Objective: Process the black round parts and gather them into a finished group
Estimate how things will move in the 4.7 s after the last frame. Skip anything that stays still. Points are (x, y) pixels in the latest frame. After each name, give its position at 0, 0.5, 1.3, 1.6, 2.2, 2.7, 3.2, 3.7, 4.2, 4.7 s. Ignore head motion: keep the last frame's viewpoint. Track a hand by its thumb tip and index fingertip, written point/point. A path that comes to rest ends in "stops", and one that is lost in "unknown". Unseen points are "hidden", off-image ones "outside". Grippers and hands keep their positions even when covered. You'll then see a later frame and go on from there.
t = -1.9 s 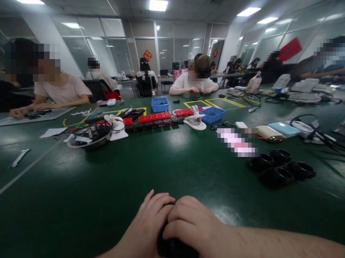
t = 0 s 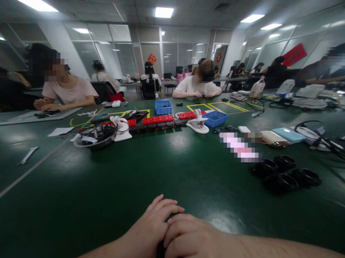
left hand: (172, 257)/(188, 227) (176, 245)/(177, 224) outside/(188, 219) (174, 239)/(180, 220) outside/(185, 229) (173, 245)/(180, 227) outside/(188, 240) (171, 238)/(177, 226) (172, 257)/(182, 236) (173, 249)/(186, 212)
right hand: outside outside/(167, 251) outside outside/(166, 248) outside outside/(164, 250) outside outside/(160, 257) outside (167, 257)/(160, 244)

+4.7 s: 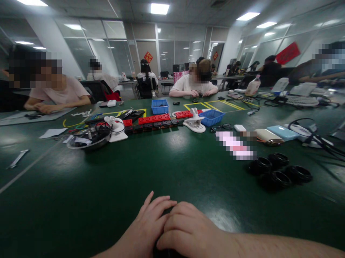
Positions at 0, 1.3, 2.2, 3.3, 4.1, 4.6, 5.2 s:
black threaded ring: (171, 253) (171, 252) (174, 249) (173, 252) (175, 248) (176, 245) (176, 249)
left hand: (169, 250)/(181, 213) (170, 249)/(181, 218) (169, 249)/(179, 212) (168, 243)/(173, 225) outside/(185, 223) (170, 253)/(175, 223) outside/(178, 240)
right hand: outside/(154, 247) outside/(153, 242) outside/(156, 237) outside/(159, 247) outside outside/(160, 235) outside

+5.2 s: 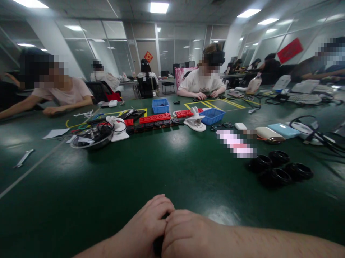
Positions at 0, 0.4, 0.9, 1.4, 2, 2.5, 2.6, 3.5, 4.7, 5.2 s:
black threaded ring: (177, 242) (177, 245) (176, 247) (178, 242) (181, 237) (189, 173) (188, 177) (191, 188) hidden hidden
black round fitting body: (158, 245) (161, 243) (161, 245) (158, 242) (162, 237) (158, 205) (159, 203) (159, 206) stops
left hand: (174, 257)/(180, 235) (170, 240)/(175, 219) (169, 237)/(175, 226) outside/(186, 236) (167, 250)/(178, 225) (160, 212)/(161, 201) (161, 210)/(162, 197) (166, 214)/(163, 179) (166, 221)/(154, 175) (169, 224)/(155, 176)
right hand: outside outside/(159, 237) outside/(163, 246) outside outside/(166, 230) (183, 179)/(183, 165) (183, 184)/(182, 173) (190, 194)/(186, 183) (160, 217)/(157, 193) (161, 210)/(159, 201)

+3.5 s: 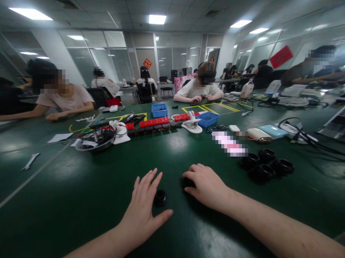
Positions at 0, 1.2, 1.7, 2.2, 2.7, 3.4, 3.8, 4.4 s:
black threaded ring: (188, 183) hidden hidden hidden hidden (190, 190) stops
black round fitting body: (160, 198) (160, 198) (159, 200) (159, 194) (160, 172) (183, 153) (201, 166) (253, 214)
left hand: (166, 206)/(163, 175) (166, 214)/(155, 173) (168, 215)/(155, 173) (167, 215)/(156, 174) (168, 214)/(157, 176) (170, 220)/(173, 211) (173, 237)/(175, 219) (173, 238)/(177, 220)
right hand: (187, 188)/(183, 179) (161, 206)/(157, 187) (161, 201)/(160, 194) (160, 198)/(160, 192) (158, 173)/(160, 167) (182, 156)/(183, 152) (197, 167)/(199, 164) (252, 217)/(244, 205)

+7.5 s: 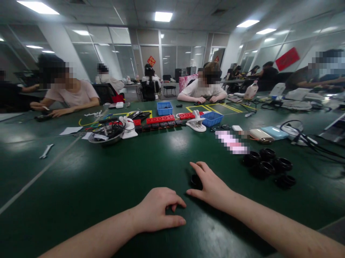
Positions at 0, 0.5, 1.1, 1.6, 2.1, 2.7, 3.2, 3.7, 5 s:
black threaded ring: (196, 181) (195, 179) (192, 175) (197, 162) (218, 167) (249, 194) (284, 186) (332, 175) (295, 178)
left hand: (186, 223)/(186, 209) (186, 222)/(185, 207) (185, 219)/(186, 208) (185, 220)/(186, 210) (185, 222)/(186, 211) (184, 221)/(186, 211) (185, 219)/(187, 211) (184, 219)/(186, 210) (183, 215)/(187, 209)
right hand: (189, 191)/(189, 164) (191, 186)/(186, 174) (189, 180)/(185, 171) (193, 163)/(194, 159) (213, 168)/(214, 163) (243, 192)/(239, 184) (271, 223)/(253, 206) (312, 168)/(327, 166) (284, 177)/(291, 168)

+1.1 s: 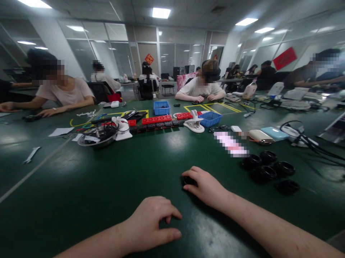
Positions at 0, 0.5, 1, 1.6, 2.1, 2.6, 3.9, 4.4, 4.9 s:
black threaded ring: (189, 181) (195, 167) (217, 173) (252, 204) (291, 197) outside (301, 186) (302, 188) hidden
right hand: (186, 187)/(182, 177) (190, 168)/(191, 163) (212, 173)/(213, 167) (244, 201)/(240, 191) (275, 237)/(255, 216) (320, 176)/(337, 173) (288, 183)/(294, 173) (293, 182)/(295, 174) (252, 152)/(253, 146)

